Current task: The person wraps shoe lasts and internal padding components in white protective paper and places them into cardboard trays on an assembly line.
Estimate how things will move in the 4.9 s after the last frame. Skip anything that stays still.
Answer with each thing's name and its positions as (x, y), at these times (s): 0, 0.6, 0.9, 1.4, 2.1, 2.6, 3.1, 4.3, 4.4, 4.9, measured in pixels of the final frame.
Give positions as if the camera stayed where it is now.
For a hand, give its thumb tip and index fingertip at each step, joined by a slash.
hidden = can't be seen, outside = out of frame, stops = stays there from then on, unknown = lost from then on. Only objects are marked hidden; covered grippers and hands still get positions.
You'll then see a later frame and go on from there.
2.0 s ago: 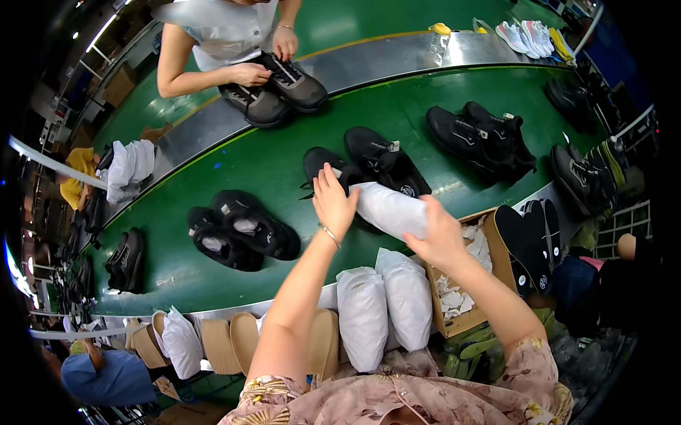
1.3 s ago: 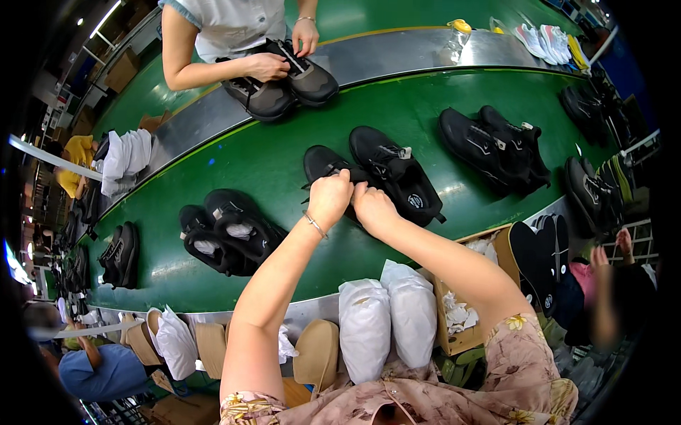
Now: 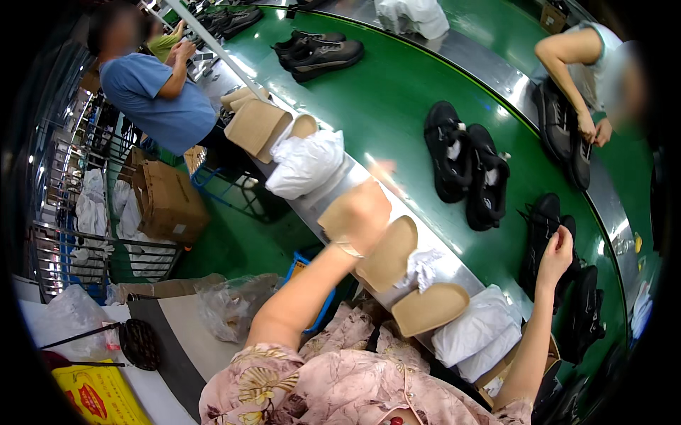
white paper-wrapped shoe insert: (303, 165) (278, 168) (280, 168) (375, 229) (565, 313) (562, 264) hidden hidden hidden hidden
white paper-wrapped shoe insert: hidden (311, 164) (311, 164) (311, 164) (311, 164) (311, 164) (311, 164) (311, 164) (306, 167) (272, 104)
black sneaker: (568, 255) (568, 255) (568, 255) (568, 255) (564, 243) (556, 234) (556, 242) stops
left hand: (391, 195)/(386, 175) (273, 191)/(266, 181) (279, 203)/(260, 189) (363, 205)/(398, 191) (565, 277)/(558, 256) (563, 252)/(565, 246) (565, 251)/(566, 247) (277, 152)/(267, 149) (283, 156)/(273, 155) (276, 130)/(281, 121)
right hand: (558, 234)/(561, 228) (312, 193)/(312, 193) (309, 173)/(299, 172) (391, 220)/(371, 217) (547, 329)/(561, 335) (555, 269)/(566, 268) (552, 259)/(555, 258) (474, 258)/(472, 254) (459, 258)/(456, 254) (404, 234)/(412, 216)

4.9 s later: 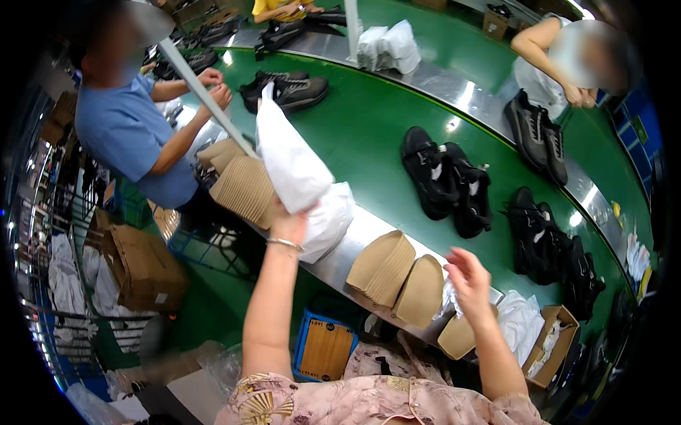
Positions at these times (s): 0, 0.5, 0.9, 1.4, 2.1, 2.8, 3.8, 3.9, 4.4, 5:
white paper-wrapped shoe insert: (289, 157) (487, 228) (568, 272) (590, 316) (568, 274) (559, 276) hidden hidden hidden hidden
white paper-wrapped shoe insert: (328, 221) (328, 221) (328, 221) (328, 221) (328, 221) (328, 221) (328, 221) (328, 221) (328, 221) (283, 218)
black sneaker: (575, 278) (575, 278) (575, 278) (575, 278) (576, 259) (576, 269) stops
left hand: (293, 186)/(294, 174) (504, 259)/(501, 246) (575, 270)/(575, 266) (584, 280)/(584, 258) (573, 265)/(575, 262) (571, 268)/(576, 256) (570, 269)/(568, 242) (580, 259)/(581, 233) (318, 252)/(289, 236) (286, 251)/(269, 238)
right hand: (450, 269)/(453, 251) (514, 269)/(529, 254) (563, 308)/(580, 305) (590, 333)/(601, 333) (570, 282)/(582, 276) (565, 283)/(567, 282) (597, 287)/(601, 283) (611, 292)/(613, 287) (408, 274)/(404, 268) (350, 185)/(356, 178)

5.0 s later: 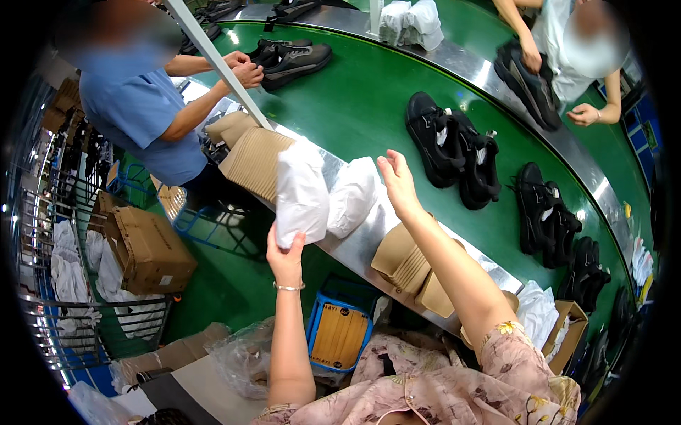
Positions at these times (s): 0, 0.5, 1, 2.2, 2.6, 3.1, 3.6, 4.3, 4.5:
white paper-wrapped shoe insert: (301, 197) (472, 262) (590, 282) (589, 275) (585, 272) hidden hidden hidden hidden
black sneaker: (594, 282) (594, 282) (594, 282) (588, 261) (589, 262) (587, 263) (586, 263) (588, 269) (588, 269)
left hand: (306, 233)/(286, 219) (456, 256)/(455, 230) (601, 274)/(595, 265) (592, 266)/(592, 257) (590, 265)/(591, 261) (589, 267)/(590, 264) (591, 266)/(589, 263) (613, 285)/(623, 268) (580, 299)/(595, 282)
right hand: (379, 162)/(383, 155) (491, 245)/(471, 243) (592, 299)/(584, 294) (584, 282)/(593, 280) (583, 278)/(588, 278) (580, 276)/(580, 279) (582, 273)/(581, 275) (594, 328)/(594, 322) (572, 343)/(572, 336)

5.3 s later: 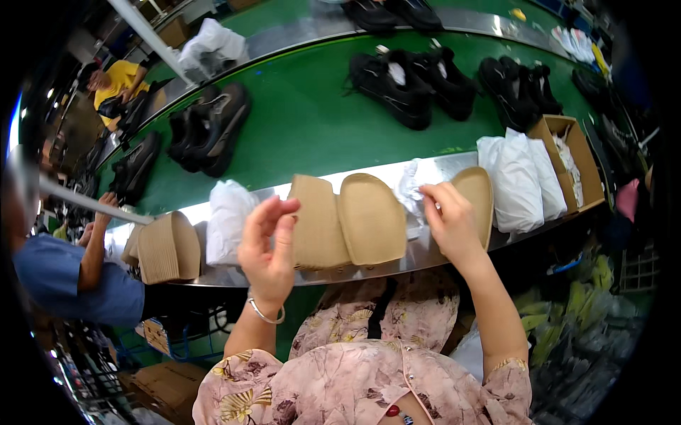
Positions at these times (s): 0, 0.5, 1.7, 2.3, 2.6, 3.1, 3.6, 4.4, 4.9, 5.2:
crumpled white tissue sheet: (412, 189) (437, 186) (269, 217) (289, 224) (319, 233) (191, 340) (147, 292) (146, 291) (206, 337) (250, 353)
brown cardboard shoe form: hidden hidden hidden hidden hidden hidden (196, 247) (193, 245) (204, 260) (209, 251)
left hand: (284, 221)/(278, 197) (204, 268)/(197, 257) (239, 230)/(240, 221) (215, 210)/(212, 204) (227, 207)/(225, 203) (115, 321)/(121, 320) (159, 249)/(144, 240) (180, 248)/(162, 233) (179, 297)/(195, 276) (191, 290)/(219, 285)
right hand: (427, 204)/(429, 192) (449, 170)/(454, 175) (312, 173)/(308, 169) (365, 228)/(354, 174) (441, 208)/(432, 202) (232, 331)/(239, 322) (187, 224)/(191, 229) (195, 253)/(199, 255) (207, 231)/(197, 225) (297, 239)/(280, 232)

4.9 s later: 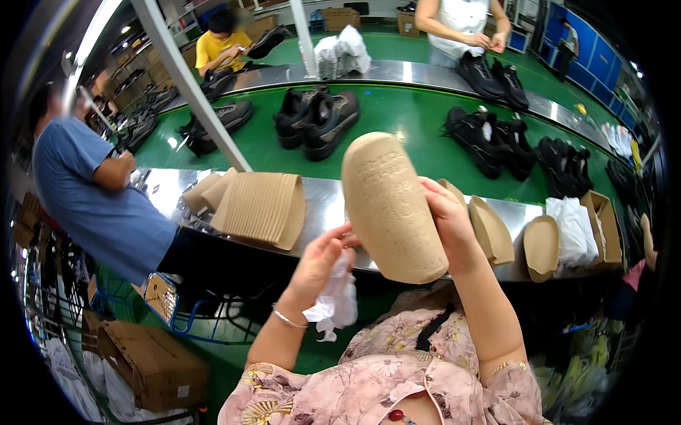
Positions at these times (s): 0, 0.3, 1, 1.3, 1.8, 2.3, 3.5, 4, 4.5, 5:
crumpled white tissue sheet: (334, 297) (429, 301) (544, 308) (561, 292) (546, 294) (493, 362) (475, 349) (480, 348) (486, 347) (487, 355)
brown cardboard shoe form: (392, 209) (433, 194) (545, 218) (572, 219) (561, 244) (525, 328) hidden hidden hidden hidden
left hand: (340, 240)/(355, 227) (420, 217)/(441, 220) (542, 227)/(541, 227) (549, 271)/(554, 256) (535, 290)/(544, 279) (499, 332)/(504, 335) (441, 321)/(447, 313) (472, 390)/(495, 382) (467, 383)/(487, 376) (494, 378)/(503, 369)
right hand: (420, 182)/(402, 176) (492, 204)/(471, 201) (568, 297)/(562, 288) (597, 282)/(588, 282) (574, 279)/(562, 269) (530, 343)/(527, 340) (514, 343)/(514, 343) (514, 338)/(508, 340) (510, 361)/(501, 364) (495, 356)/(491, 362)

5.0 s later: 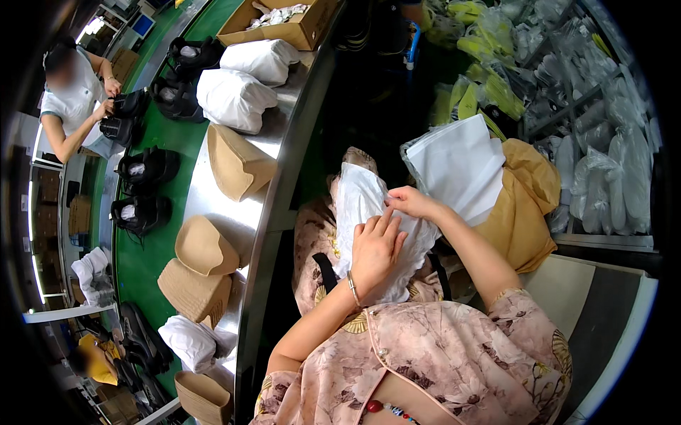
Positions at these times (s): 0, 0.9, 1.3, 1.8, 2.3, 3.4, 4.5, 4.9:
crumpled white tissue sheet: (375, 228) (370, 224) (381, 238) (378, 236) (330, 217) (208, 187) (161, 216) (134, 249)
left hand: (403, 238)/(397, 218) (426, 262)/(408, 229) (389, 256)/(366, 234) (378, 246)/(354, 229) (291, 228)/(325, 192) (179, 205)/(210, 168) (137, 246)/(158, 183) (131, 294)/(136, 234)
right hand: (387, 204)/(394, 209) (387, 209)/(389, 191) (385, 231)/(381, 205) (384, 231)/(384, 204) (364, 166)/(338, 170) (282, 202)/(268, 156) (215, 215)/(219, 176) (187, 241)/(187, 197)

